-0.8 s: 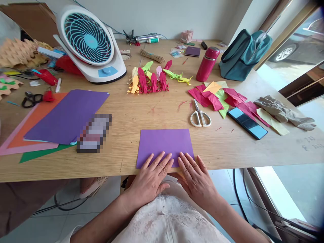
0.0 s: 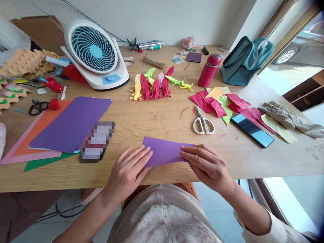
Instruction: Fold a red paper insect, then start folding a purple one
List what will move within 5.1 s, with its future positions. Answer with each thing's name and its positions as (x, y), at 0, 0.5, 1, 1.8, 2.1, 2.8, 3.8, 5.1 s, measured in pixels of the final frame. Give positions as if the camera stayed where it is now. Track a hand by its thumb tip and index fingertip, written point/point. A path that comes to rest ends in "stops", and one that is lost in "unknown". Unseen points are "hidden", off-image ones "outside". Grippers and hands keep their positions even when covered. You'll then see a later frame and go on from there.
folded purple paper sheet: (165, 151) (166, 122) (174, 138) (161, 120) (162, 121) (157, 119) (154, 118) (158, 123)
white-handled scissors: (202, 122) (202, 122) (202, 122) (202, 122) (202, 122) (199, 121) (205, 141) (192, 165)
left hand: (145, 165)/(154, 152) (154, 134)/(158, 127) (168, 124)/(172, 125) (152, 114)/(157, 118) (156, 117)/(158, 121) (151, 115)/(152, 115) (146, 113)/(147, 113) (152, 119)/(152, 118)
right hand: (191, 160)/(180, 153) (180, 113)/(177, 114) (188, 113)/(183, 110) (171, 123)/(172, 120) (171, 124)/(172, 119) (195, 120)/(195, 116) (204, 148)/(193, 144) (201, 161)/(181, 177)

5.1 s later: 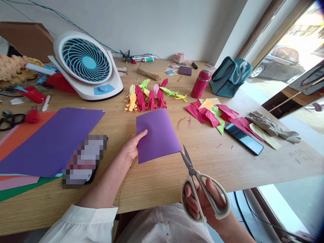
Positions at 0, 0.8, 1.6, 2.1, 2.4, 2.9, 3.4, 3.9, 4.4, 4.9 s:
folded purple paper sheet: (157, 135) (167, 158) (175, 161) (175, 159) (178, 157) (185, 148) (163, 143) (161, 152) stops
white-handled scissors: (196, 181) (210, 208) (216, 214) (215, 207) (217, 213) (219, 208) (206, 205) (194, 202) (197, 206) (198, 206)
left hand: (151, 131)/(150, 130) (185, 163)/(185, 148) (187, 169)/(188, 157) (188, 200)/(194, 196) (187, 183)/(206, 185) (195, 159)/(199, 166) (181, 161)/(176, 157) (177, 160)/(178, 163) (181, 162)/(178, 166) (183, 162)/(179, 166)
right hand: (206, 176)/(187, 197) (217, 205)/(201, 223) (225, 219)/(205, 232) (218, 214)/(200, 220) (222, 226)/(205, 238) (227, 215)/(202, 221) unknown

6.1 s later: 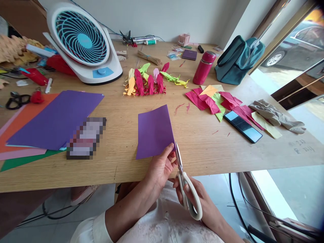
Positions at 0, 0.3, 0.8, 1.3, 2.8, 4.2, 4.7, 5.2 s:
folded purple paper sheet: (155, 132) (155, 132) (156, 131) (155, 132) hidden (152, 141) (150, 143) (151, 144)
right hand: (182, 182)/(172, 187) (184, 181)/(176, 190) (185, 182)/(172, 189) (182, 182)/(175, 190) (193, 174)/(178, 190) (190, 173)/(178, 188) (188, 173)/(176, 187) (187, 173)/(174, 187)

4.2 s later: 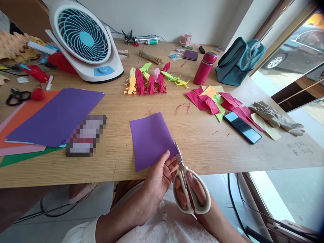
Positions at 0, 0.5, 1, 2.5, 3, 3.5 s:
folded purple paper sheet: (152, 140) (150, 141) (150, 143) (148, 148) stops
white-handled scissors: (185, 176) (183, 176) (181, 174) (177, 174) stops
left hand: (169, 152)/(174, 151) (169, 154)/(173, 154) (168, 156)/(172, 155) (169, 163)/(177, 167) unknown
right hand: (189, 172)/(176, 186) (187, 172)/(175, 186) (185, 172)/(173, 186) (180, 170)/(168, 187) (180, 171)/(168, 185) (182, 169)/(168, 184)

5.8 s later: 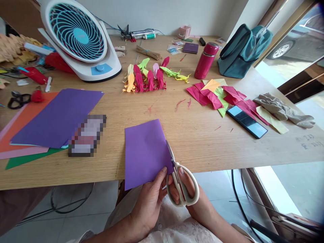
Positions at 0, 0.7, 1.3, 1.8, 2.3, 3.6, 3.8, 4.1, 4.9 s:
folded purple paper sheet: (147, 153) (147, 153) (145, 153) (139, 166) (161, 147) (158, 143) (156, 142) (151, 136) (155, 133)
white-handled scissors: (177, 171) (178, 171) (206, 157) (183, 149) (194, 128) (184, 139) (183, 138) (195, 162) (196, 184)
left hand: (169, 168)/(168, 184) (171, 170)/(169, 185) (156, 169)/(157, 181) (121, 168)/(151, 199) (137, 150)/(127, 134) (164, 159)/(166, 162) (169, 153)/(165, 154) (165, 146)/(159, 148) (171, 139)/(165, 143)
right hand: (180, 167)/(169, 183) (180, 167)/(170, 183) (192, 172)/(190, 160) (173, 160)/(173, 153) (177, 137)/(179, 133) (172, 151)/(178, 154) (170, 150)/(176, 149) (198, 163)/(184, 173) (204, 184)/(191, 205)

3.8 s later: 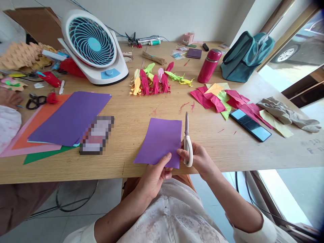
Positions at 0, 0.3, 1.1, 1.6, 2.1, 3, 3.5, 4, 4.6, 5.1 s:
folded purple paper sheet: (161, 142) (157, 136) (160, 134) (160, 134) (160, 133) (162, 134) stops
white-handled scissors: (187, 139) (199, 162) (200, 184) (198, 181) (192, 181) (195, 180) stops
left hand: (174, 153)/(170, 154) (170, 146)/(164, 148) (176, 140)/(170, 144) (176, 141)/(174, 142) (180, 142)/(176, 144) (184, 144)/(179, 146) (185, 144)/(182, 147) (183, 144)/(180, 148) (183, 145)/(178, 150) (185, 147)/(181, 153)
right hand: (175, 150)/(181, 150) (202, 162)/(189, 173) (208, 183)/(195, 203) (204, 180)/(191, 200) (197, 180)/(181, 194) (196, 177)/(184, 190) (196, 180)/(184, 193) (193, 180)/(184, 194) (198, 181)/(186, 196) (198, 179)/(184, 196)

